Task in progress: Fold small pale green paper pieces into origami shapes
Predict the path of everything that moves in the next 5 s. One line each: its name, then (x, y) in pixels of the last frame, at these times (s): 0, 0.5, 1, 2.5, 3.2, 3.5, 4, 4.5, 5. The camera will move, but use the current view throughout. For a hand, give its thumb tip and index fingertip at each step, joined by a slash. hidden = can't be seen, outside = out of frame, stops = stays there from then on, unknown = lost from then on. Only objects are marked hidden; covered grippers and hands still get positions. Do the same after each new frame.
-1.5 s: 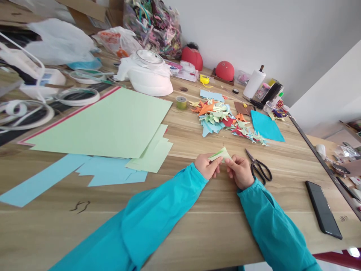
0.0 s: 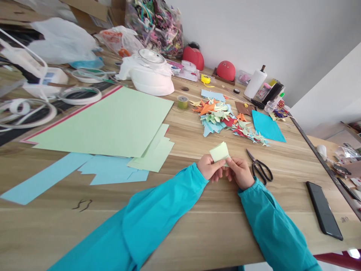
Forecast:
left hand: (230, 160)/(224, 170) (232, 166)/(226, 174) (230, 166)/(222, 170) (231, 164)/(225, 169) (229, 157)/(222, 164) (231, 160)/(224, 168) (232, 168)/(226, 173) (229, 165)/(224, 172) (229, 167)/(223, 175)
right hand: (227, 159)/(224, 169) (225, 162)/(227, 173) (226, 163)/(226, 174) (225, 164)/(231, 172) (230, 158)/(228, 167) (228, 160)/(228, 169) (224, 164)/(227, 174) (231, 159)/(233, 176) (224, 163)/(227, 175)

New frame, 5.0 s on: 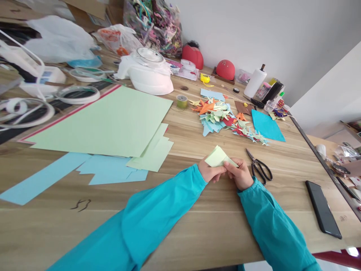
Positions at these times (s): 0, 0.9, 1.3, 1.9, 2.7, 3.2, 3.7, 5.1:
small pale green folded paper: (218, 157) (216, 150) (216, 151) (217, 151) (215, 152) (219, 155) (220, 148) (224, 149)
left hand: (228, 167)/(222, 175) (226, 160)/(218, 168) (228, 161)/(223, 167) (231, 161)/(227, 162) (231, 160)/(222, 169) (232, 163)/(223, 166) (224, 150)/(220, 167) (226, 154)/(216, 164)
right hand: (224, 163)/(227, 174) (232, 156)/(236, 173) (230, 157)/(228, 172) (230, 156)/(229, 173) (231, 156)/(227, 174) (227, 160)/(233, 175) (232, 156)/(235, 174) (224, 161)/(226, 168)

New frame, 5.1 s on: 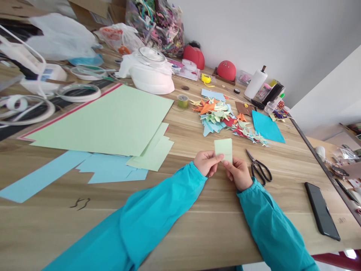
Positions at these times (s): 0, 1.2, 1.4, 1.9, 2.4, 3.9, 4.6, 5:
left hand: (226, 154)/(216, 164) (223, 150)/(213, 160) (229, 159)/(217, 163) (225, 152)/(216, 165) (221, 147)/(216, 163) (223, 153)/(221, 148) (226, 159)/(222, 156) (232, 162)/(227, 165)
right hand: (224, 161)/(226, 168) (222, 165)/(221, 172) (223, 162)/(221, 169) (222, 164)/(221, 171) (221, 163)/(220, 171) (222, 167)/(220, 158) (230, 158)/(231, 158) (230, 158)/(233, 155)

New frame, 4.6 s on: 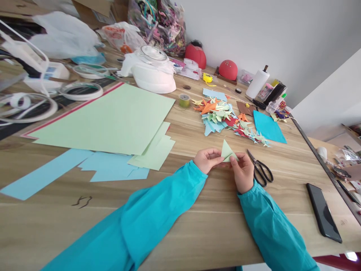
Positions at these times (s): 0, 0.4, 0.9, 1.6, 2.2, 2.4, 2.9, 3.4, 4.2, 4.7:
left hand: (227, 159)/(223, 156) (233, 162)/(228, 165) (233, 164)/(227, 167) (234, 163)/(227, 170) (233, 168)/(228, 169) (231, 159)/(227, 167) (234, 165)/(227, 171) (234, 168)/(228, 173) (231, 161)/(226, 169) (230, 158)/(227, 165)
right hand: (231, 158)/(232, 158) (231, 158)/(234, 155) (229, 159)/(229, 160) (231, 158)/(230, 160) (232, 156)/(231, 160) (233, 157)/(230, 159) (232, 157)/(229, 161) (230, 158)/(229, 162) (227, 159)/(230, 168) (233, 155)/(232, 164)

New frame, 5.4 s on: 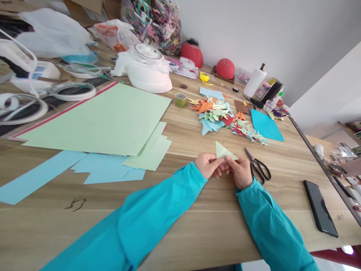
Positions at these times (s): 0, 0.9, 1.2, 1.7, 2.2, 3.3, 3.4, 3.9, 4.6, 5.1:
small pale green folded paper: (223, 152) (220, 154) (219, 155) (220, 155) (218, 153) (226, 156) stops
left hand: (230, 158)/(224, 167) (231, 163)/(226, 166) (231, 162)/(224, 171) (230, 162)/(223, 172) (229, 161)/(223, 168) (232, 165)/(227, 174) (232, 166)/(226, 173) (231, 165)/(228, 171) (227, 169)/(227, 172) (229, 168)/(226, 172)
right hand: (226, 157)/(226, 163) (227, 157)/(227, 167) (226, 157)/(227, 168) (226, 159)/(226, 167) (232, 153)/(229, 164) (226, 160)/(228, 176) (226, 159)/(228, 175) (229, 156)/(230, 174) (227, 158)/(227, 171) (224, 161)/(225, 170)

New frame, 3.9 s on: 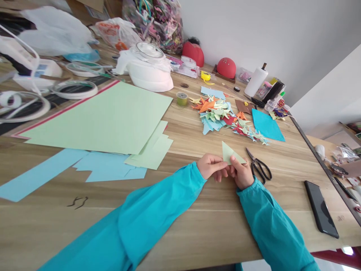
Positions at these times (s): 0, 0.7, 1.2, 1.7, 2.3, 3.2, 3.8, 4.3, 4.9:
small pale green folded paper: (230, 154) (231, 155) (229, 154) (231, 156) (224, 156) (219, 155) (223, 152) (230, 177) (229, 178)
left hand: (232, 165)/(229, 171) (228, 168)/(228, 171) (230, 167)/(227, 171) (230, 168)/(227, 172) (232, 168)/(227, 173) (230, 165)/(227, 169) (228, 154)/(223, 163) (232, 176)/(221, 184) (232, 168)/(226, 178)
right hand: (230, 156)/(231, 173) (228, 157)/(228, 170) (225, 161)/(226, 170) (224, 163)/(226, 170) (226, 161)/(229, 174) (231, 156)/(231, 173) (235, 154)/(234, 172) (223, 168)/(226, 171) (231, 156)/(229, 169)

